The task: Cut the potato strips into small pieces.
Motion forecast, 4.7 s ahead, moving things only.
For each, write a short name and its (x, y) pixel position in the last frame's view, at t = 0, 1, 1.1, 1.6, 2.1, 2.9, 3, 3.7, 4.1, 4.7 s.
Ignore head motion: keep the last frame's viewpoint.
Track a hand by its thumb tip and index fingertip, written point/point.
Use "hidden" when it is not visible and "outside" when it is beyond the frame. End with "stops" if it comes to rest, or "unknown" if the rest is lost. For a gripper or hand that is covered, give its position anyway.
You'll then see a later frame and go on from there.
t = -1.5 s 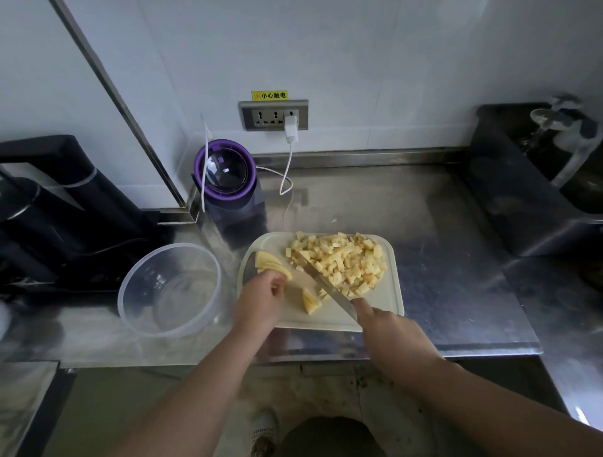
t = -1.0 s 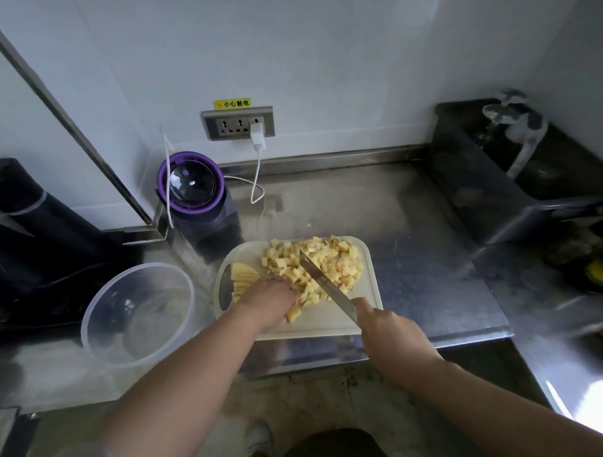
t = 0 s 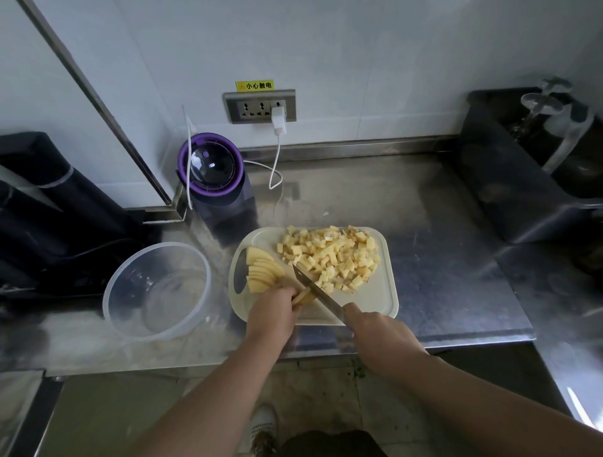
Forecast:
kitchen knife with black handle: (330, 303) (321, 310) (322, 308) (343, 296) (334, 303) (316, 313) (317, 314) (351, 286) (358, 271) (362, 269)
small bunch of potato strips: (301, 298) (300, 297) (299, 296) (304, 297) (299, 300) (294, 298) (294, 298) (303, 271) hidden hidden
left hand: (300, 298)/(300, 297) (293, 297)/(292, 296) (295, 296)/(292, 296) (304, 299)/(299, 291) (302, 304)/(295, 296) (290, 301)/(289, 301) (286, 301)/(284, 298) (308, 275)/(305, 265) (302, 254)/(322, 260) (313, 246)/(335, 251)
right hand: (354, 334)/(341, 308) (343, 339)/(332, 314) (340, 341)/(332, 313) (361, 326)/(353, 296) (358, 330)/(344, 304) (342, 341)/(329, 315) (339, 345)/(327, 318) (370, 298)/(358, 280) (400, 286)/(368, 263) (402, 283)/(373, 262)

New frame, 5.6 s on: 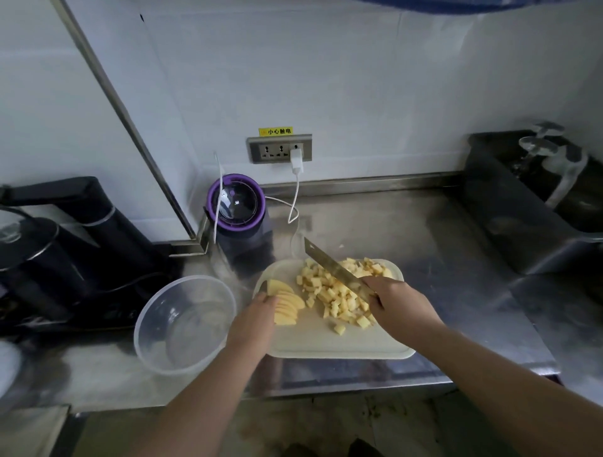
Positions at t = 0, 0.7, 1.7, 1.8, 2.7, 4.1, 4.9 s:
kitchen knife with black handle: (351, 282) (349, 295) (348, 340) (347, 339) (348, 339) (336, 340) (356, 332)
stack of potato slices: (285, 317) (290, 319) (318, 330) stops
left hand: (272, 314)/(279, 292) (288, 321)/(285, 311) (313, 326)/(316, 328) (316, 328)/(318, 328) (316, 336)/(321, 330) (317, 332)/(314, 326) (307, 327)/(310, 324)
right hand: (373, 290)/(353, 278) (370, 301)/(354, 291) (363, 360)/(353, 341) (365, 364)/(353, 341) (372, 366)/(356, 340) (361, 374)/(348, 347) (382, 366)/(366, 334)

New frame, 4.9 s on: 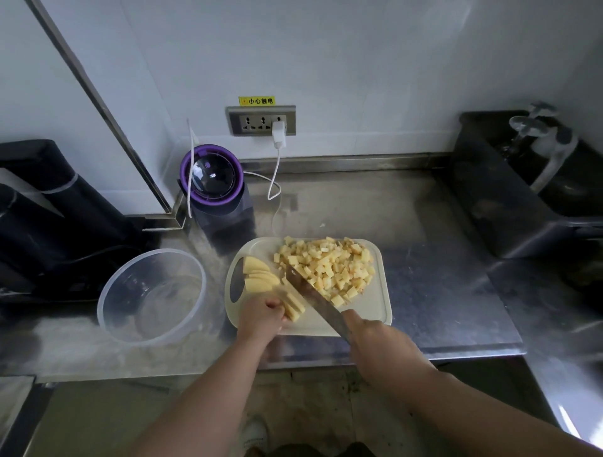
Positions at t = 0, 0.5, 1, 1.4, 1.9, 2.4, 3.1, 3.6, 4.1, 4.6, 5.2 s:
kitchen knife with black handle: (327, 310) (344, 301) (336, 303) (323, 306) (349, 292) (327, 314) (319, 316) (321, 316) (316, 318) (315, 322) (331, 308)
left hand: (281, 304)/(285, 302) (290, 300)/(299, 290) (264, 292)/(270, 285) (297, 301)/(302, 297) (287, 302)/(297, 294) (304, 309)/(295, 293) (296, 314)/(289, 303) (303, 309)/(294, 306) (295, 311)/(288, 304) stops
right hand: (350, 343)/(337, 312) (361, 328)/(354, 299) (369, 316)/(341, 290) (358, 305)/(327, 289) (375, 305)/(359, 288) (342, 331)/(335, 317) (339, 343)/(329, 320) (342, 341)/(331, 321) (343, 347)/(327, 322) (334, 350)/(323, 325) (345, 334)/(338, 306)

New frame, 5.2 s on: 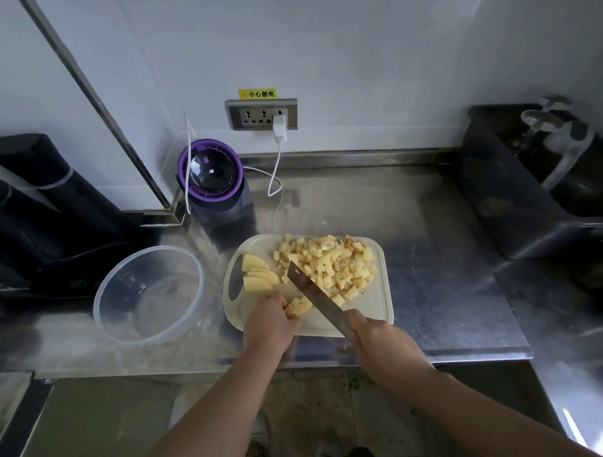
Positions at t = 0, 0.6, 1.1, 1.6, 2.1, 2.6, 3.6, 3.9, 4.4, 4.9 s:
kitchen knife with black handle: (330, 309) (325, 318) (312, 325) (315, 320) (305, 323) (303, 326) (354, 291) (353, 289) (345, 284) (339, 242)
stack of potato slices: (299, 306) (295, 308) (281, 314) (285, 309) (283, 312) (284, 310) (315, 301) hidden hidden hidden
left hand: (296, 310)/(288, 304) (293, 308)/(285, 297) (281, 315)/(276, 302) (288, 313)/(285, 301) (285, 309)/(281, 305) (282, 311)/(278, 305) (317, 301)/(315, 280) (313, 285)/(307, 272) (293, 265)/(314, 263) (255, 280)/(264, 258)
right hand: (344, 336)/(338, 307) (339, 338)/(332, 317) (330, 350)/(318, 326) (331, 350)/(323, 325) (326, 350)/(313, 322) (323, 357)/(314, 330) (374, 316)/(364, 288) (374, 305)/(358, 280) (407, 318)/(375, 297) (363, 256)/(342, 242)

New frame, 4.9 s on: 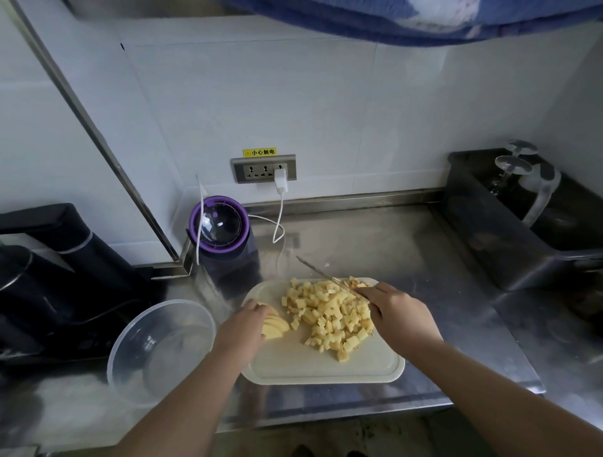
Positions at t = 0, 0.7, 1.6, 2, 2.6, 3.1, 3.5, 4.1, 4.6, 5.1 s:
kitchen knife with black handle: (346, 286) (327, 317) (312, 353) (310, 355) (304, 352) (301, 353) (298, 352) (302, 351) (295, 354) (289, 351)
stack of potato slices: (273, 327) (283, 342) stops
left hand: (265, 328)/(272, 305) (280, 337)/(285, 325) (288, 351)/(282, 324) (287, 352)/(282, 329) (279, 343)/(274, 336) (281, 346)/(276, 336) (280, 344)/(277, 335) (281, 345)/(275, 337) (279, 345)/(275, 341) (276, 344)/(274, 339)
right hand: (369, 299)/(348, 286) (350, 318)/(330, 313) (327, 370)/(319, 353) (321, 377)/(314, 360) (320, 381)/(311, 350) (317, 390)/(310, 357) (310, 387)/(304, 357) (319, 382)/(309, 351) (311, 391)/(303, 358) (305, 390)/(297, 358)

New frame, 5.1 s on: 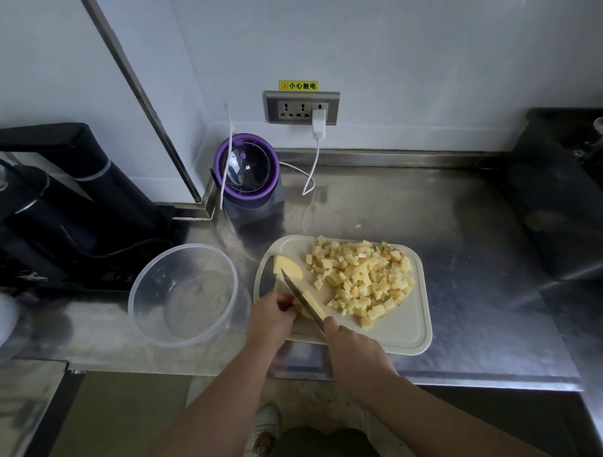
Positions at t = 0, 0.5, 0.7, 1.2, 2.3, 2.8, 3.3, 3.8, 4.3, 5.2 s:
kitchen knife with black handle: (312, 312) (353, 297) (364, 301) (359, 305) (325, 323) (332, 319) (319, 328) (343, 321) (374, 300) (348, 305)
stack of potato slices: (309, 305) (309, 306) (312, 309) (314, 311) (305, 317) (305, 315) (301, 319) (301, 316) (328, 299) hidden
potato slice wedge: (286, 267) (286, 267) (286, 267) (286, 267) (286, 267) (286, 267) (286, 267) (286, 267) (286, 267) (297, 292)
left hand: (297, 302)/(296, 297) (297, 302)/(309, 282) (296, 303)/(314, 289) (313, 320)/(308, 298) (310, 316)/(304, 310) (311, 320)/(298, 299) (306, 321)/(297, 317) (309, 319)/(299, 304) (318, 291)/(310, 271) (290, 299)/(287, 278)
right hand: (325, 353)/(320, 320) (373, 331)/(364, 302) (383, 332)/(375, 303) (376, 334)/(369, 302) (344, 353)/(338, 336) (353, 350)/(343, 323) (338, 364)/(328, 329) (355, 354)/(350, 322) (389, 328)/(383, 297) (359, 324)/(355, 295)

